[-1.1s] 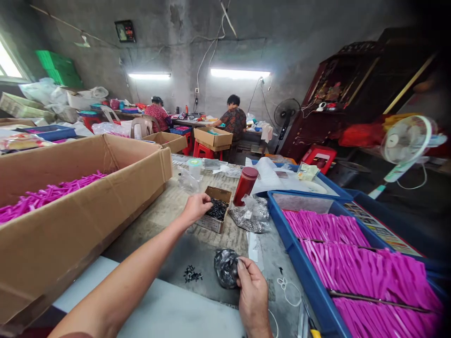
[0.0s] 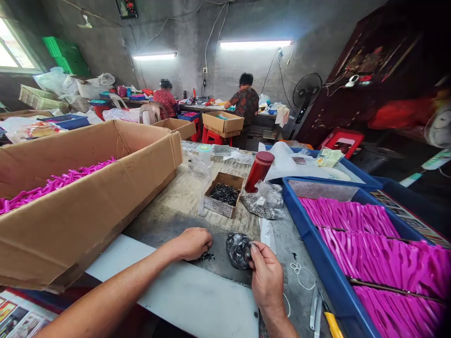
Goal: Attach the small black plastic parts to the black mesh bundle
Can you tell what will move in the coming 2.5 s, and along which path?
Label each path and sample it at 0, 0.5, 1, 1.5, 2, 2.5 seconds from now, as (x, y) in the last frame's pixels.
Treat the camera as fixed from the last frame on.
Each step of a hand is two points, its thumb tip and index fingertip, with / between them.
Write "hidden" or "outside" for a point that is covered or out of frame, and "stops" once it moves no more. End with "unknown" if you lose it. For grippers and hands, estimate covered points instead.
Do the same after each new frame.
left hand: (204, 247)/(207, 252) (206, 240)/(208, 247) (206, 238)/(211, 244) (207, 240)/(212, 244) (206, 246)/(212, 249) (208, 243)/(215, 247)

